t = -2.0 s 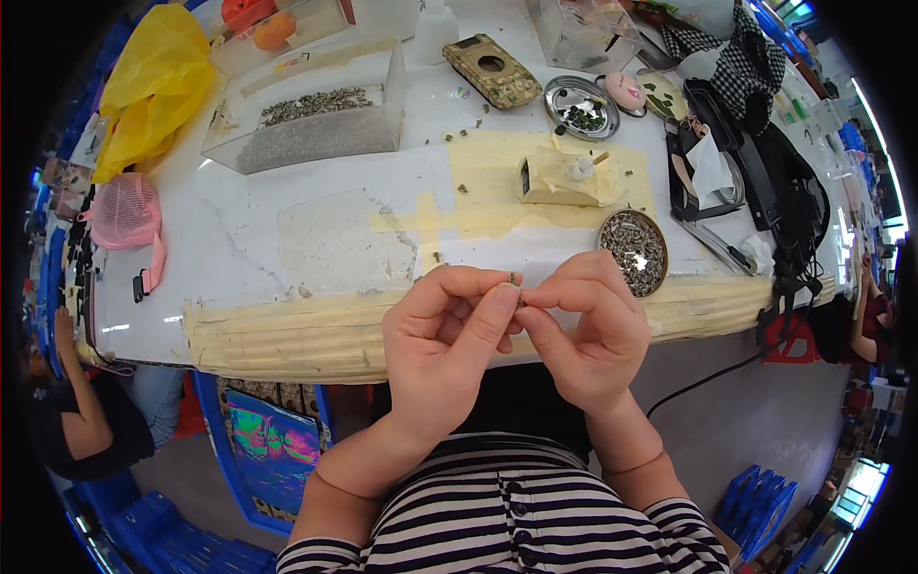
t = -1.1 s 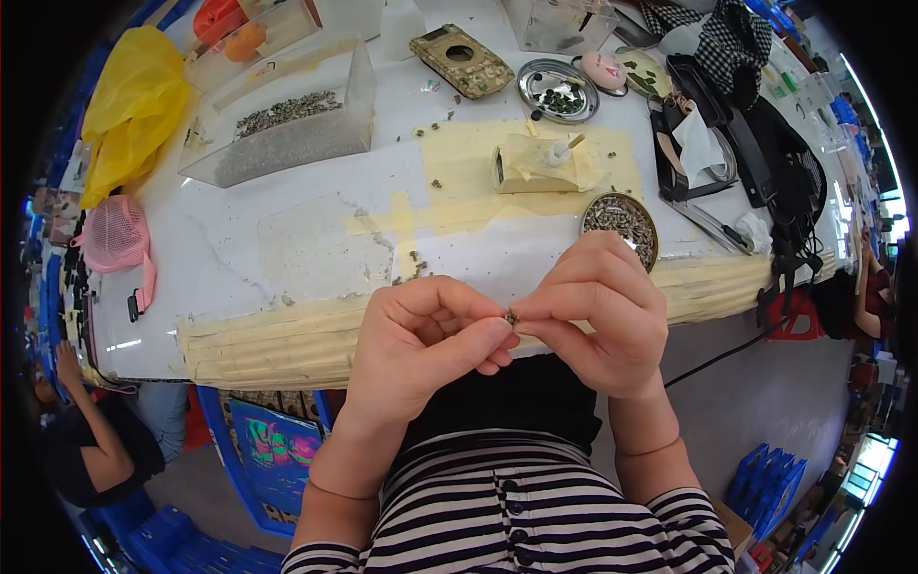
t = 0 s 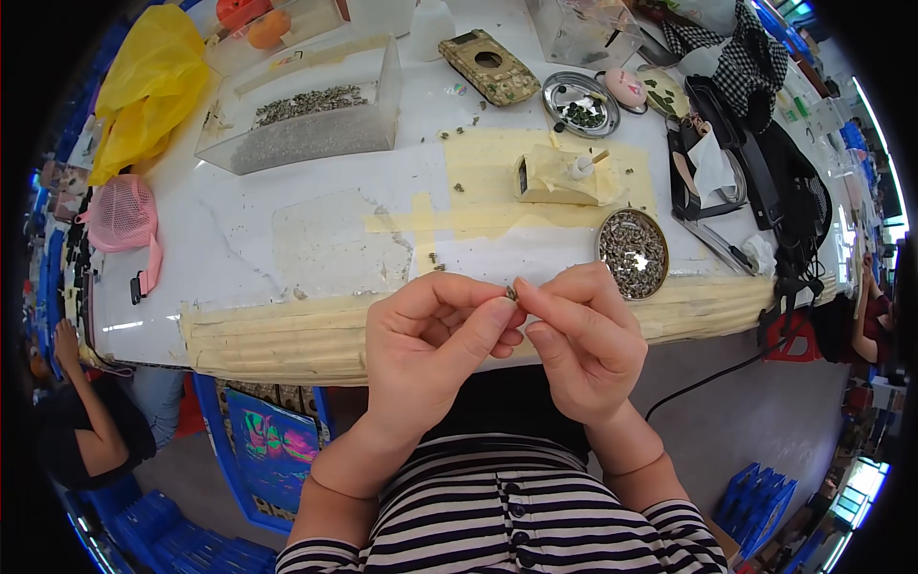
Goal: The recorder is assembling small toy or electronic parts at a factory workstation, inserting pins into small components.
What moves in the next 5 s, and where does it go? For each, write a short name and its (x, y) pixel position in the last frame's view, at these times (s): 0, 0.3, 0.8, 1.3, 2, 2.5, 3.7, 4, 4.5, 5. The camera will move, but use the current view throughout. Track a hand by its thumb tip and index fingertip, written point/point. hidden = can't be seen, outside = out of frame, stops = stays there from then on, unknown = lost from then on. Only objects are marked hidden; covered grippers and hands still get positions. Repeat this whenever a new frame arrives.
left hand: (494, 310)/(500, 293) (495, 315)/(499, 296) (498, 317)/(499, 297) (494, 312)/(497, 301) (492, 315)/(494, 304) (491, 316)/(493, 306) (343, 250)/(345, 234) (381, 282)/(381, 267) (389, 250)/(387, 233) (422, 261)/(423, 250)

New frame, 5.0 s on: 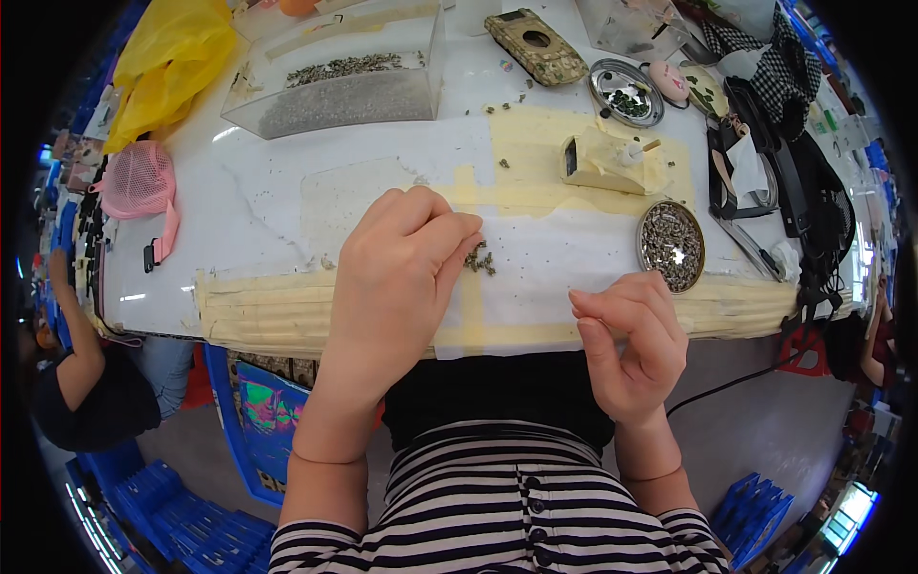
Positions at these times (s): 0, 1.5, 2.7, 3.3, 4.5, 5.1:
small metal component: (479, 237) (538, 292) (540, 315) (557, 322) (624, 291) (624, 291)
left hand: (462, 236)/(464, 224) (522, 299)/(524, 274) (535, 328)/(545, 305) (551, 326)/(563, 304) (558, 366)/(583, 341) (474, 248)/(469, 242)
right hand: (574, 318)/(580, 296) (553, 311)/(553, 291) (550, 317)/(545, 312) (573, 322)/(571, 318) (582, 356)/(589, 351) (691, 271)/(700, 265)

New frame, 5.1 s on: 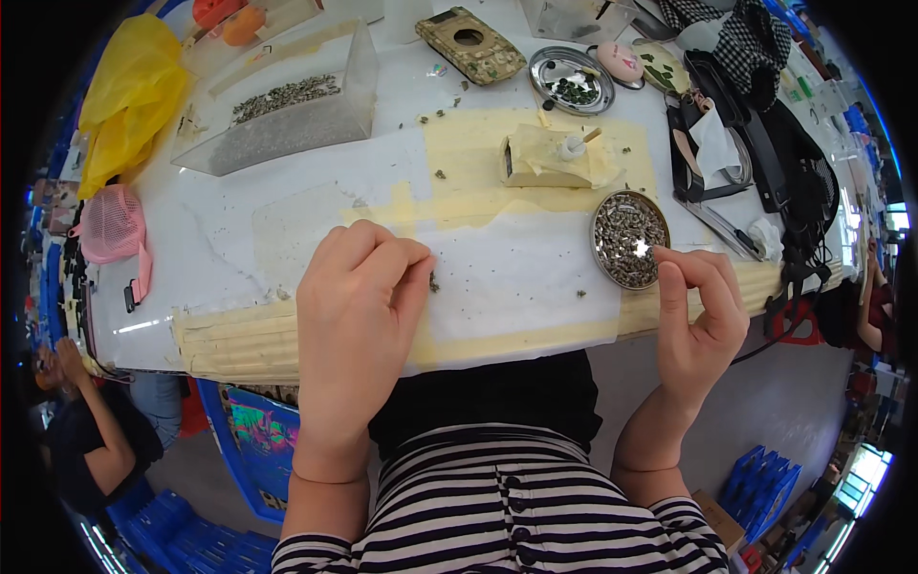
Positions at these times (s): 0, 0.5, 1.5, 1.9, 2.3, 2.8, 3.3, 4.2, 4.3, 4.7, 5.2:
small metal component: (581, 293) (581, 290) (539, 329) (532, 312) (540, 320) (540, 330) (541, 329) (530, 308) (529, 308) (533, 312) (605, 315)
left hand: (420, 264)/(413, 259) (447, 274)/(446, 252) (519, 339)/(526, 321) (515, 325)/(522, 302) (517, 330)/(532, 302) (516, 340)/(534, 310) (521, 338)/(531, 311) (507, 313)/(510, 299) (507, 316)/(512, 300) (515, 319)/(516, 299) (570, 334)/(595, 305)
right hand: (656, 263)/(664, 256) (589, 296)/(596, 287) (537, 329)/(545, 317) (536, 320)/(544, 307) (535, 327)/(539, 313) (539, 322)/(545, 322) (540, 324)/(546, 324) (542, 317)/(537, 301) (541, 316)/(538, 301) (544, 316)/(541, 303) (611, 324)/(613, 312)

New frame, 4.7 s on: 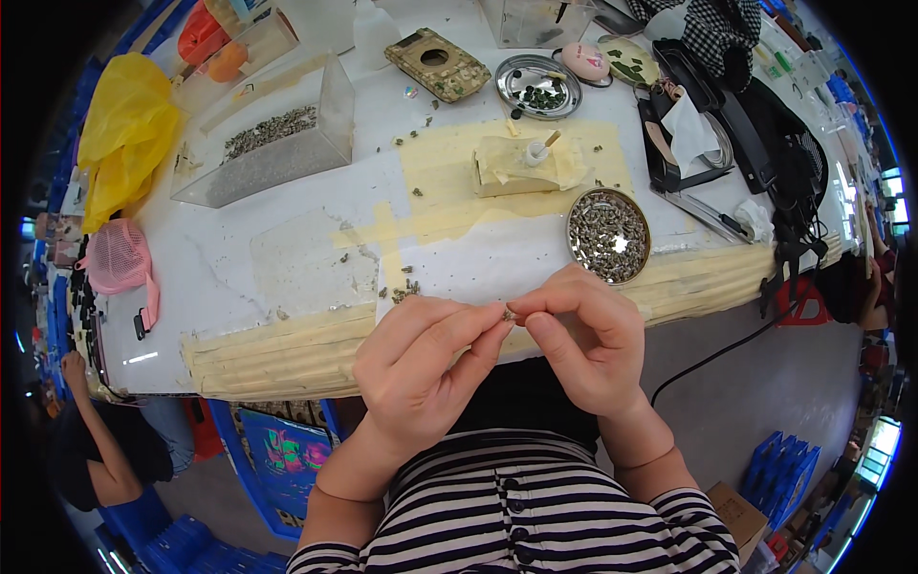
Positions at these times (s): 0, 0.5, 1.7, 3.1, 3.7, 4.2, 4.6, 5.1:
small metal component: (509, 314) (577, 315) hidden hidden hidden hidden hidden hidden
small metal component: hidden hidden (615, 186) (615, 186) (586, 222) (507, 263) (506, 269) (508, 270)
round metal dish of pins: (608, 235) (613, 228) (595, 270) (589, 264) stops
left hand: (496, 323)/(493, 304) (552, 333)/(570, 302) (554, 287)/(570, 254) (534, 297)/(547, 265) (530, 286)/(534, 251) (501, 283)/(503, 265) (497, 283)/(497, 265) (477, 294)/(484, 274)
right hand: (524, 318)/(519, 305) (591, 319)/(591, 308) (625, 252)/(630, 239) (641, 194)/(644, 182) (603, 229)/(603, 214) (533, 278)/(521, 248) (540, 268)/(524, 246) (548, 259)/(530, 245)

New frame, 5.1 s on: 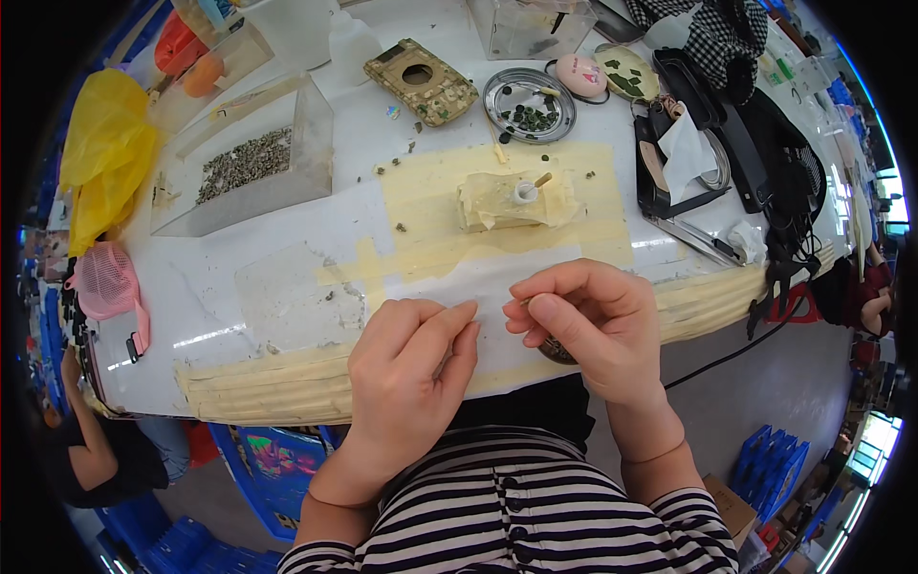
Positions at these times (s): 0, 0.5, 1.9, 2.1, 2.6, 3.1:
small metal component: (493, 314) (496, 317) (449, 310) (441, 297) (452, 292) (450, 290)
dark-handled metal tweezers: hidden hidden (652, 307) (537, 313) (527, 302) (529, 297)
left hand: (462, 330)/(469, 313) (486, 333)/(486, 315) (414, 305)/(458, 286) (404, 293)/(456, 275) (416, 285)/(466, 267) (415, 287)/(464, 264)
right hand: (533, 304)/(516, 290) (512, 325)/(500, 300) (667, 308)/(658, 264) (588, 333)/(546, 288) (562, 332)/(522, 273) (569, 327)/(527, 271)

